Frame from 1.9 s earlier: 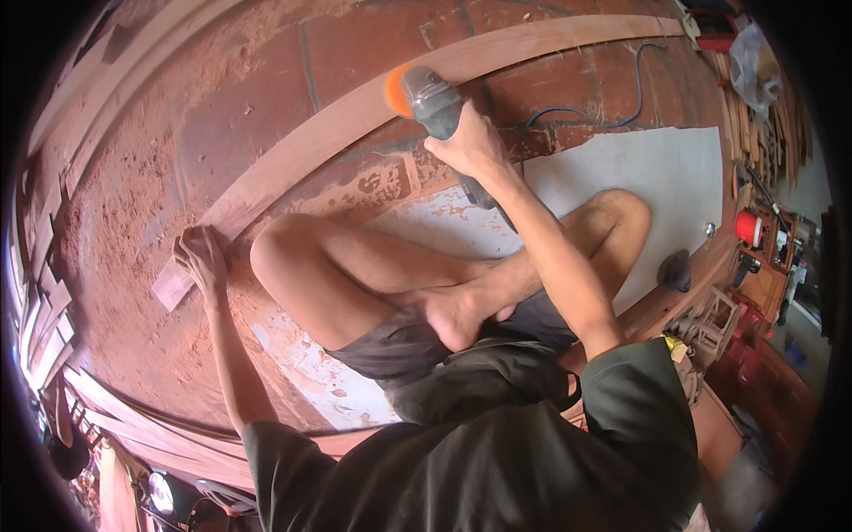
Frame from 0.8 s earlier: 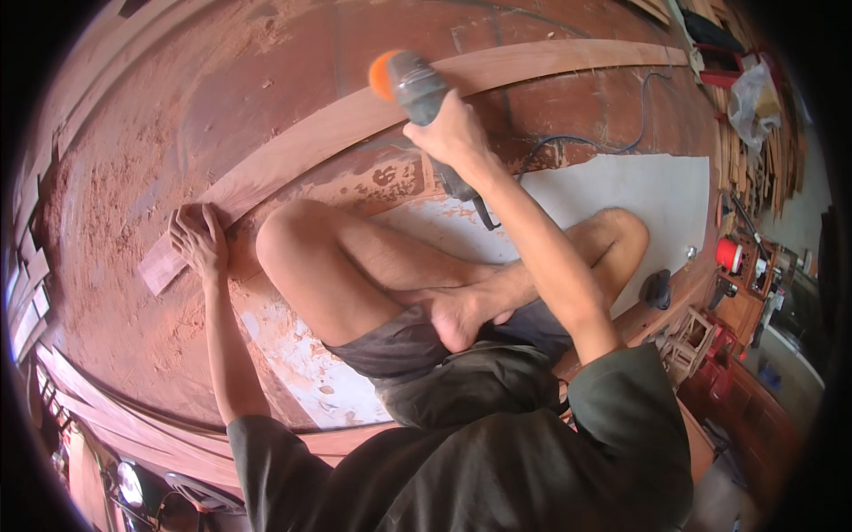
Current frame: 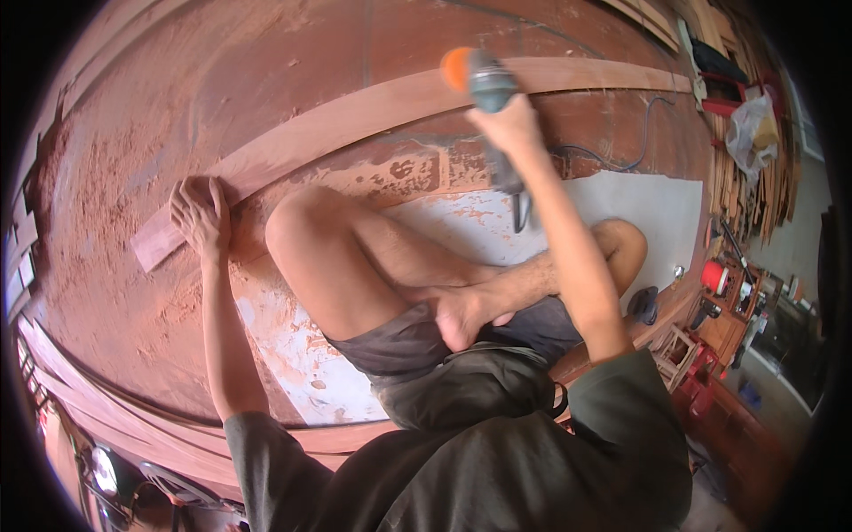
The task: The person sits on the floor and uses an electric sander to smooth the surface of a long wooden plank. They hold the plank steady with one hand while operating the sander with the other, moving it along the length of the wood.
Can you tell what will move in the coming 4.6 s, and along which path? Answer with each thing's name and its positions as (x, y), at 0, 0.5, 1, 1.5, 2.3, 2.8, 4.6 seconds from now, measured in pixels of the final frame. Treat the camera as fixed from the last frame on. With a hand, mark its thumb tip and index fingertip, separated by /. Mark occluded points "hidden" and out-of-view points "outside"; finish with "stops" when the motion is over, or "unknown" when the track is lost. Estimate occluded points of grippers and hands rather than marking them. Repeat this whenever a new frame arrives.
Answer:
grey electric sander with orange disc: (491, 93) (390, 104) (409, 90) (454, 90) (403, 124) (458, 111) (512, 83)
long reddish wooden plank: (386, 104) (330, 122) (331, 125) (360, 114) (337, 120) (365, 108) (403, 97)
left hand: (212, 181)/(189, 175) (209, 187)/(191, 182) (225, 173)/(196, 171) (222, 171)/(196, 167) (219, 172)/(194, 168) (218, 173)/(193, 168) (144, 232)/(123, 243)
right hand: (474, 116)/(497, 107) (393, 136)/(409, 114) (400, 127)/(415, 116) (437, 121)/(463, 108) (394, 162)/(425, 134) (445, 141)/(475, 126) (496, 104)/(512, 101)

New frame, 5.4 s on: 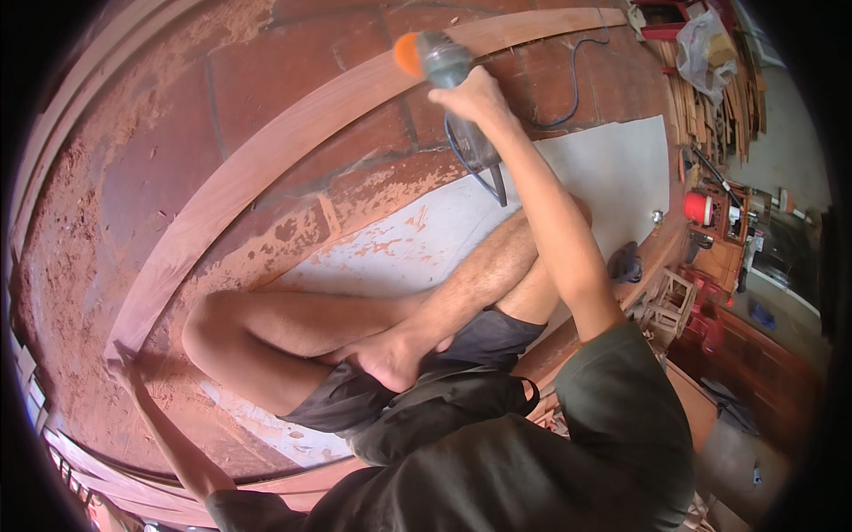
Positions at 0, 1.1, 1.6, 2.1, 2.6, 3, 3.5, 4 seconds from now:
grey electric sander with orange disc: (449, 72) (334, 121) (358, 81) (362, 87) (307, 140) (293, 114) (359, 100) (223, 166)
long reddish wooden plank: (333, 104) (276, 125) (285, 121) (303, 106) (254, 144) (255, 143) (268, 131) (281, 115)
left hand: (114, 342)/(107, 354) (163, 269)/(134, 266) (163, 268)/(132, 266) (159, 267)/(132, 263) (162, 270)/(134, 268) (169, 264)/(139, 263) (162, 283)/(148, 275) (161, 282)/(162, 276)
right hand: (428, 98)/(453, 84) (333, 159)/(363, 122) (344, 118)/(373, 100) (351, 124)/(384, 93) (311, 176)/(335, 131) (289, 155)/(323, 115) (343, 138)/(373, 116) (236, 200)/(253, 153)

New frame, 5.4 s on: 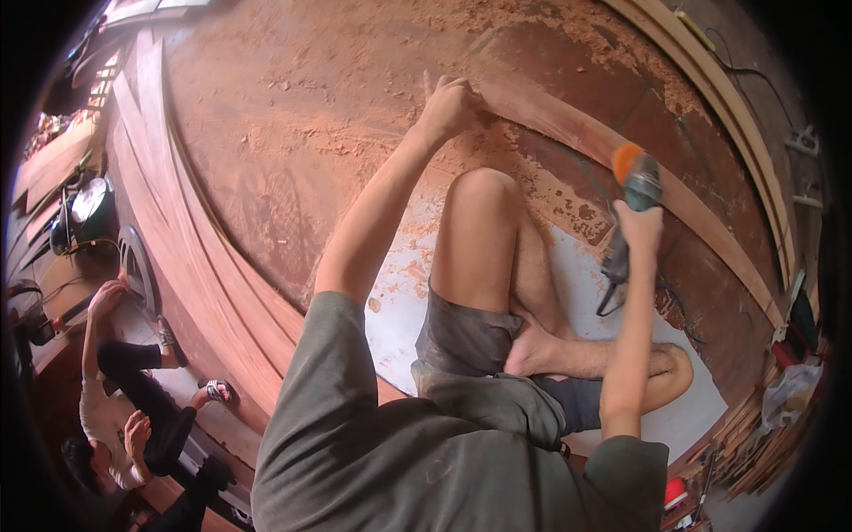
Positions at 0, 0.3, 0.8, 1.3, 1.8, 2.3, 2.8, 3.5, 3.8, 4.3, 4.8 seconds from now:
grey electric sander with orange disc: (642, 190) (629, 194) (629, 176) (669, 213) (689, 232) (597, 142) (607, 151) (521, 107) (513, 102) (512, 108) (540, 108)
long reddish wooden plank: (599, 142) (655, 175) (663, 181) (639, 164) (659, 179) (644, 166) (625, 156) stops
left hand: (478, 111)/(482, 105) (473, 111)/(477, 105) (473, 110)/(475, 101) (468, 110)/(471, 99) (460, 112)/(471, 106) (469, 117)/(474, 100) (448, 89)/(435, 120) (441, 97)/(437, 125) (442, 117)/(443, 130) (458, 134)/(455, 137) (446, 143)/(440, 136)
right hand: (620, 202)/(643, 209) (614, 210)/(643, 211) (607, 190)/(640, 194) (650, 222)/(661, 230) (668, 229)/(677, 239) (585, 165)/(614, 160) (590, 170)/(622, 164) (518, 130)/(549, 113) (513, 127)/(540, 109) (512, 136)/(544, 114) (532, 137)/(560, 120)

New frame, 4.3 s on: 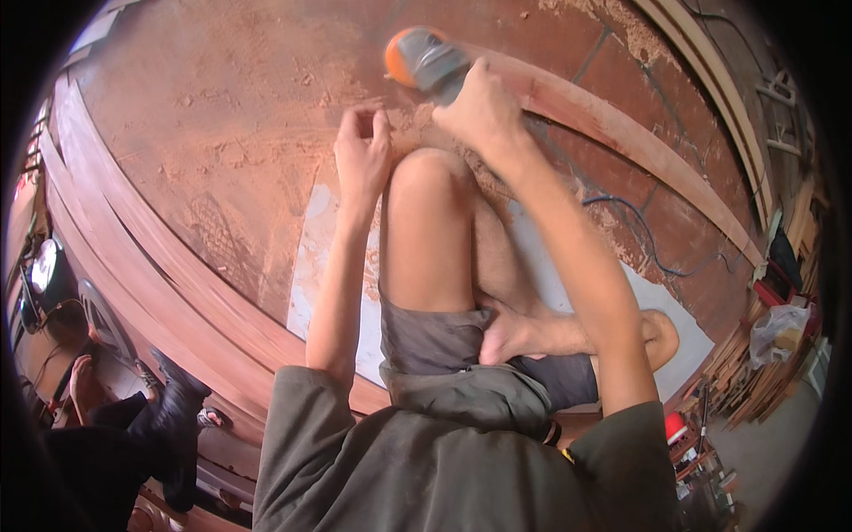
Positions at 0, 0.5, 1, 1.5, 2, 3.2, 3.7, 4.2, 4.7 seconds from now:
grey electric sander with orange disc: (442, 73) (475, 68) (512, 99) (530, 94) (539, 107) (534, 123) (565, 108) (477, 60) (533, 79)
long reddish wooden plank: (579, 112) (579, 112) (579, 112) (599, 120) (603, 121) (600, 123) (614, 129) (600, 121) (599, 120)
left hand: (380, 115)/(378, 117) (368, 128)/(359, 121) (373, 117)/(371, 109) (412, 108)/(391, 87) (409, 107)/(394, 87) (411, 104)/(388, 83) (411, 106)/(393, 82) (404, 112)/(389, 89) (383, 102)/(372, 92)
right hand: (445, 106)/(482, 73) (469, 104)/(502, 79) (508, 127)/(541, 105) (521, 125)/(552, 109) (527, 138)/(564, 123) (527, 157)/(563, 140) (543, 132)/(581, 126) (474, 93)/(515, 72) (517, 107)/(557, 93)

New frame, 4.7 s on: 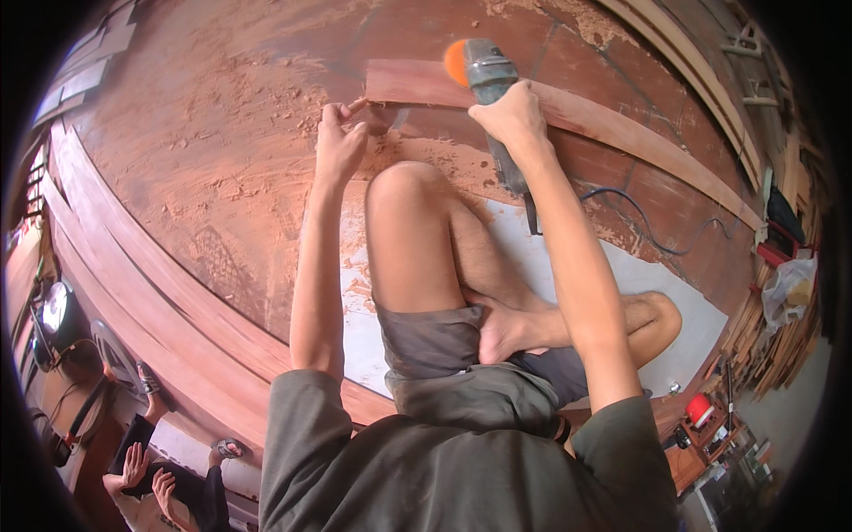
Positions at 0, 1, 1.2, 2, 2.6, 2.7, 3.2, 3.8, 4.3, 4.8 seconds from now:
grey electric sander with orange disc: (493, 82) (576, 121) (526, 100) (592, 123) (577, 121) (604, 134) (551, 113) (589, 117) (637, 160) (592, 145)
long reddish wooden plank: (559, 109) (606, 123) (594, 119) (628, 138) (613, 126) (559, 110) (605, 121) (624, 130) (614, 127) (624, 131)
left hand: (358, 126)/(347, 118) (390, 119)/(380, 98) (407, 124)/(394, 99) (401, 129)/(378, 95) (386, 127)/(376, 96) (383, 127)/(373, 96) (387, 123)/(377, 97) (392, 120)/(383, 93) (386, 119)/(384, 91) (386, 115)/(376, 89)
right hand: (480, 112)/(518, 92) (559, 142)/(588, 132) (512, 124)/(543, 108) (566, 138)/(590, 122) (568, 148)/(590, 136) (589, 157)/(612, 149) (549, 148)/(578, 134) (574, 144)/(598, 138) (620, 177)/(634, 177) (588, 173)/(610, 164)

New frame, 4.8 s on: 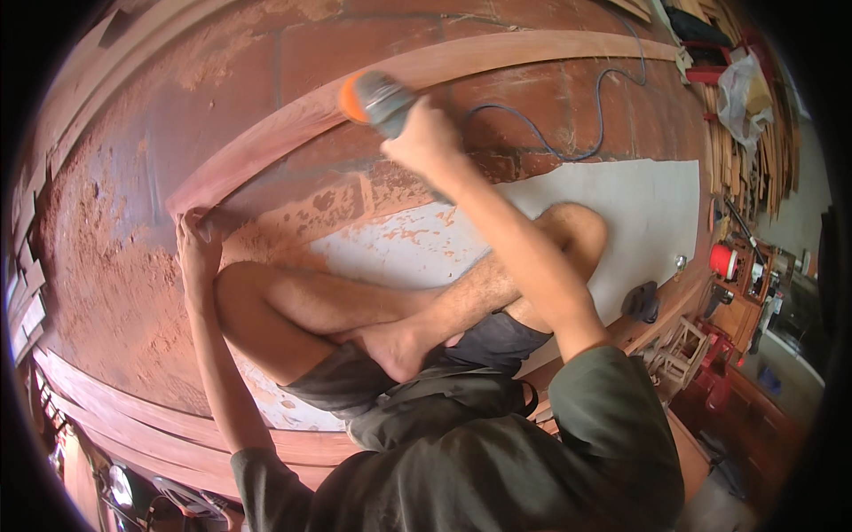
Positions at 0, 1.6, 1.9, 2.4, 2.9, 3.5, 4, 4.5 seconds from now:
grey electric sander with orange disc: (390, 109) (504, 68) (460, 77) (459, 91) (405, 103) (419, 96) (471, 75) (479, 79)
long reddish wooden plank: (406, 72) (445, 65) (380, 91) (378, 97) (340, 118) (346, 119) (389, 92) (392, 91)
left hand: (213, 223)/(196, 207) (272, 163)/(248, 126) (259, 181)/(234, 147) (240, 202)/(226, 177) (249, 188)/(231, 162) (251, 188)/(233, 166) (253, 202)/(239, 180) (242, 205)/(211, 173)
right hand: (401, 141)/(426, 112) (487, 93)/(508, 85) (446, 104)/(455, 94) (443, 122)/(457, 82) (407, 133)/(435, 83) (424, 120)/(451, 86) (458, 101)/(490, 81) (471, 107)/(501, 84)

